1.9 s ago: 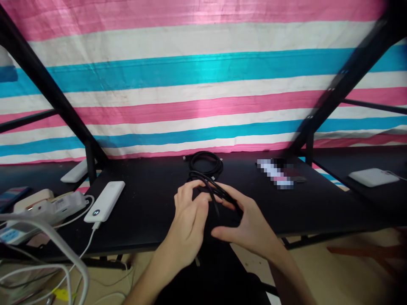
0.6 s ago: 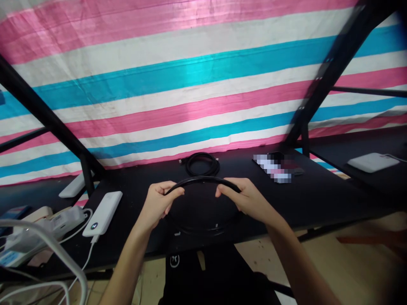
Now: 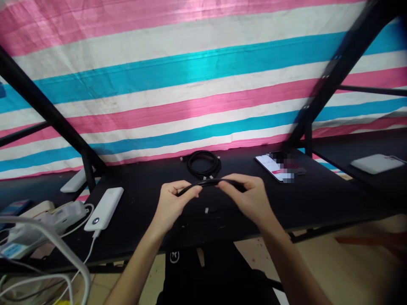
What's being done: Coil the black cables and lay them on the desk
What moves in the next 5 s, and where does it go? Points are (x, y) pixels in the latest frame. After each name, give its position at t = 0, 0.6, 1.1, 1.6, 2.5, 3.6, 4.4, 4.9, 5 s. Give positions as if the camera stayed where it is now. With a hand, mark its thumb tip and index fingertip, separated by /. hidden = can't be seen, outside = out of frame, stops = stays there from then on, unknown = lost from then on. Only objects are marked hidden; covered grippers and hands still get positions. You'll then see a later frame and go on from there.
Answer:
black cable: (207, 199) (191, 183) (203, 189) (207, 195) (215, 217) (207, 226) (201, 182) (207, 161) (207, 159)
left hand: (199, 185)/(193, 198) (148, 168)/(154, 195) (175, 182)/(166, 207) (175, 188)/(164, 213) (171, 198)/(177, 184) (188, 204)/(195, 191) (183, 176)/(185, 183) (197, 162)/(193, 161) (197, 159)/(192, 160)
right hand: (218, 181)/(218, 185) (220, 183)/(224, 204) (234, 186)/(248, 206) (247, 185)/(257, 208) (249, 195)/(239, 179) (231, 201)/(217, 191) (213, 186)/(216, 180) (222, 154)/(222, 150) (221, 152)/(221, 148)

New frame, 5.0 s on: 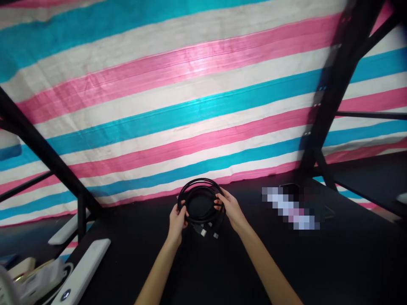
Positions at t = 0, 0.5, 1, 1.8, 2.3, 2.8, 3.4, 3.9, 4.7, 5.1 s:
black cable: (201, 202) (206, 232) (207, 281) outside outside (174, 290) (190, 202) (200, 197) (201, 202) (201, 202)
left hand: (189, 204)/(186, 202) (181, 222)/(193, 230) (162, 271)/(171, 248) outside outside (120, 300)/(124, 295) (181, 209)/(179, 218) unknown
right hand: (217, 193)/(217, 187) (209, 205)/(205, 202) (240, 249)/(219, 226) outside outside (208, 246)/(209, 250) (210, 189)/(208, 193) (210, 203)/(217, 188) (225, 198)/(226, 191) (228, 202)/(231, 199)

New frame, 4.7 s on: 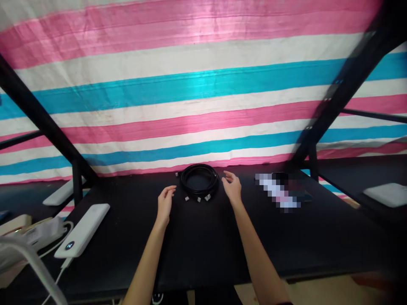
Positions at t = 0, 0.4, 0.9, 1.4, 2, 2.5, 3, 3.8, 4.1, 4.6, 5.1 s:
black cable: (200, 180) (200, 180) (200, 180) (200, 180) (200, 180) (199, 179) (158, 192) (136, 187) (131, 179) (131, 182) (111, 178)
bundle of coiled black cables: (199, 183) (199, 183) (199, 183) (199, 183) (199, 183) (199, 182) (159, 195) (136, 190) stops
left hand: (173, 190)/(176, 188) (170, 192)/(172, 192) (169, 194)/(172, 192) (170, 193)/(173, 193) (205, 209)/(208, 208) (212, 193)/(210, 186) (167, 205)/(167, 197) (151, 186)/(149, 190) (138, 179)/(135, 178) (139, 181)/(138, 179) (93, 174)/(104, 173)
right hand: (223, 178)/(224, 172) (224, 182)/(227, 180) (220, 186)/(223, 185) (220, 186)/(222, 185) (218, 182)/(219, 182) (222, 178)/(223, 178) (221, 178)/(221, 179) (220, 178)/(221, 177) (217, 180)/(218, 180) (215, 181)/(216, 182) (218, 183)/(216, 181)

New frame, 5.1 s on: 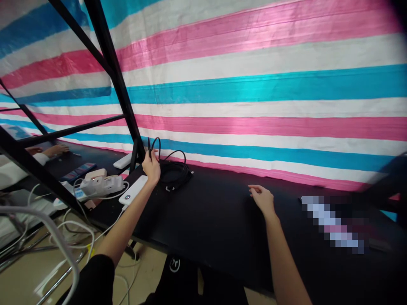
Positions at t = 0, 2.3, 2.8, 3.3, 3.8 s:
black cable: (162, 158) (229, 214) (206, 224) (222, 228) (217, 219)
left hand: (153, 151)/(158, 152) (152, 214)/(151, 215) (106, 218)/(109, 232) (112, 210)/(117, 246) outside

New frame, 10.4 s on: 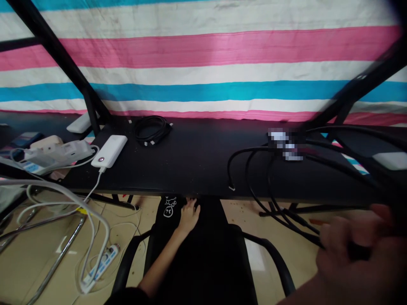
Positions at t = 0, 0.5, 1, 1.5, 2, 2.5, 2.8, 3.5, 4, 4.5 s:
black cable: hidden (218, 184) (211, 160) (212, 152) (224, 167) (211, 161) (203, 176) (204, 202) (217, 190) (227, 184)
left hand: (199, 205)/(200, 203) (198, 172)/(190, 152) (201, 141)/(196, 150) (170, 130)/(167, 156) (176, 158)/(172, 178) (177, 159)/(169, 180) (183, 157)/(179, 153) (193, 182)/(199, 177) (188, 174)/(189, 175) (200, 183)/(196, 169)

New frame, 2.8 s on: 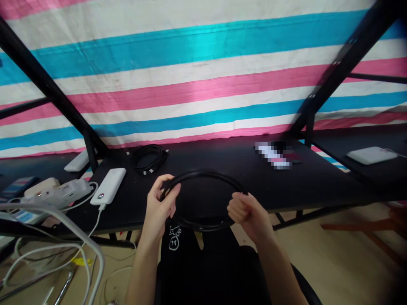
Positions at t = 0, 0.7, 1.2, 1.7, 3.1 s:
black cable: (205, 199) (210, 226) (220, 212) (228, 204) (209, 158)
left hand: (184, 184)/(180, 180) (197, 208)/(202, 202) (191, 199)/(192, 200) (203, 206)/(197, 193) (197, 165)/(190, 155)
right hand: (236, 191)/(249, 209) (223, 207)/(216, 199) (254, 199)/(254, 189) (275, 201)/(270, 191) (220, 144)/(219, 140)

